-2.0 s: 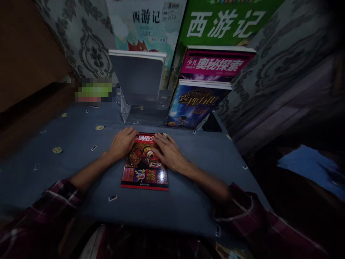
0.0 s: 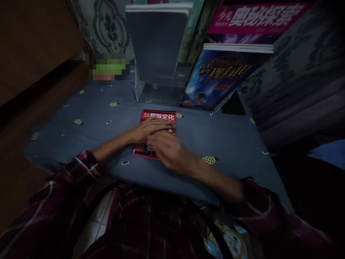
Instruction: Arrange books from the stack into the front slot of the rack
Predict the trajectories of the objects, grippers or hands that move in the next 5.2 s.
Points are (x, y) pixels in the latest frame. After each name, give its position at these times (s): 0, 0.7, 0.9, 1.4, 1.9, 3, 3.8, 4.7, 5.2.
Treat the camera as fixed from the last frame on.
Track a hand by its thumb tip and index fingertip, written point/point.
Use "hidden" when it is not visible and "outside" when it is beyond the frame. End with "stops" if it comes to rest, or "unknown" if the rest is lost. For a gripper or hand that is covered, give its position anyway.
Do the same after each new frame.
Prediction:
red folk culture book: (156, 133) (155, 134) (154, 134) (146, 129) stops
left hand: (161, 133)/(172, 130) (162, 132)/(169, 129) (159, 129)/(164, 127) (171, 125)/(167, 119) (171, 120)/(164, 122) (143, 152)/(160, 131) (154, 149)/(156, 146) (149, 128)/(150, 116) (144, 123)/(144, 111)
right hand: (156, 145)/(145, 143) (169, 158)/(160, 148) (168, 156)/(161, 148) (183, 115)/(176, 112) (184, 112)/(179, 105) (173, 121)/(166, 118) (160, 142)/(154, 133) (149, 128)/(149, 118) (146, 124)/(153, 111)

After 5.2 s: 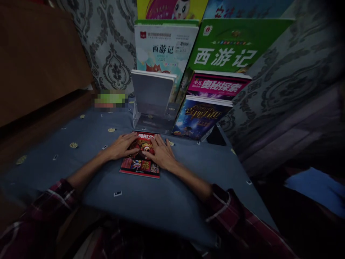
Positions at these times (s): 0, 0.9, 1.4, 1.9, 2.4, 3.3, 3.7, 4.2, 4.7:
red folk culture book: (142, 153) (142, 153) (145, 151) (151, 132) (150, 137) (148, 132) (145, 134) (145, 112) (155, 82)
left hand: (139, 149)/(140, 137) (134, 138)/(134, 136) (134, 134)/(136, 133) (132, 112)/(137, 115) (130, 123)/(138, 128) (137, 138)/(137, 131) (141, 126)/(138, 122) (140, 99)/(137, 99) (141, 84)/(137, 83)
right hand: (141, 151)/(148, 139) (142, 179)/(148, 150) (159, 152)/(158, 143) (166, 142)/(163, 132) (165, 149)/(160, 142) (165, 144)/(159, 139) (165, 135)/(158, 128) (165, 113)/(160, 103) (172, 94)/(170, 83)

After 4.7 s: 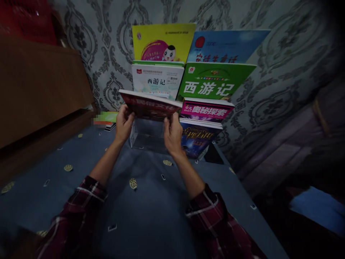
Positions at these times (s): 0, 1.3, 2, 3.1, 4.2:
red folk culture book: (150, 108) (152, 113) (149, 115) stops
left hand: (138, 110)/(134, 108) (136, 116)/(135, 116) (136, 118)/(135, 113) (136, 117)/(136, 114) (137, 119)/(135, 105)
right hand: (166, 119)/(164, 109) (163, 124)/(166, 111) (160, 127)/(161, 120) stops

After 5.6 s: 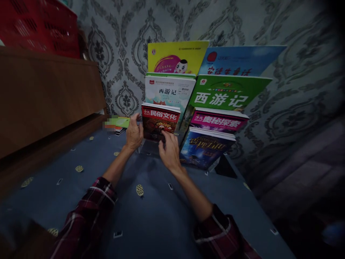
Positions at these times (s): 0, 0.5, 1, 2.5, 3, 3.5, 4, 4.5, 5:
light green paperback with guitarist cover: (119, 122) (119, 122) (121, 120) (116, 142) (117, 163) (135, 187) (148, 195) (185, 209) (200, 214)
left hand: (140, 122)/(139, 113) (126, 134)/(124, 130) (128, 128)/(129, 126) (113, 155)/(118, 152) (104, 186)/(118, 178) (127, 228)/(139, 214) (126, 232)/(142, 224) (155, 235)/(167, 233) (166, 236)/(174, 237)
right hand: (161, 141)/(159, 130) (145, 176)/(139, 175) (145, 176)/(140, 174) (144, 175)/(139, 174) (144, 171)/(139, 168) (151, 181)/(144, 177) (167, 200)/(160, 195) (202, 227)/(194, 221) (210, 226)/(201, 216)

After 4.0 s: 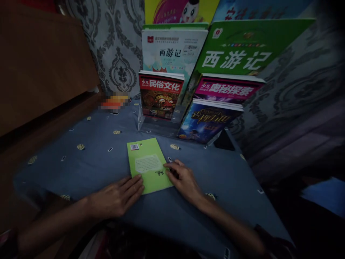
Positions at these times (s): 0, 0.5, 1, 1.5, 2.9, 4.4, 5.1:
light green paperback with guitarist cover: (149, 165) (183, 175) (197, 178) (193, 175) (195, 175) stops
left hand: (131, 196)/(145, 189) (156, 197)/(167, 195) (166, 197)/(173, 197) (174, 171)/(176, 162) (177, 168)/(180, 161) (175, 169)/(185, 167) (160, 171)/(183, 175)
right hand: (168, 170)/(161, 167) (198, 190)/(192, 185) (206, 189)/(198, 181) (204, 183)/(196, 177) (198, 157)/(188, 147) (176, 198)/(166, 196) (205, 205)/(194, 192)

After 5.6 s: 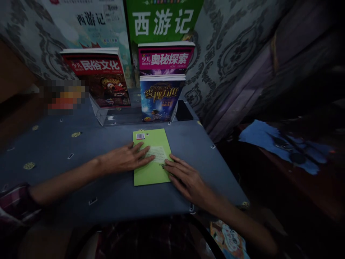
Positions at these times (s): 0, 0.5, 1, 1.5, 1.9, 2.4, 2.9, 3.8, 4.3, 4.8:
light green paperback with guitarist cover: (153, 155) (159, 159) (166, 162) (187, 180) (147, 152) (147, 154) (148, 155) (147, 154) (147, 154) (143, 152)
left hand: (135, 158)/(155, 159) (145, 162)/(162, 168) (150, 172)/(165, 168) (159, 179)/(169, 174) (133, 128)/(135, 125) (128, 139)/(131, 135) (129, 142)/(133, 137) (145, 147)/(150, 141) (158, 186)/(169, 179) (153, 181)/(166, 180)
right hand: (170, 176)/(160, 168) (179, 183)/(168, 173) (187, 201)/(178, 179) (198, 187)/(186, 174) (160, 148)/(160, 145) (153, 148)/(160, 145) (142, 144)/(134, 137) (160, 136)/(152, 130) (159, 138)/(152, 130) (156, 137)/(152, 131)

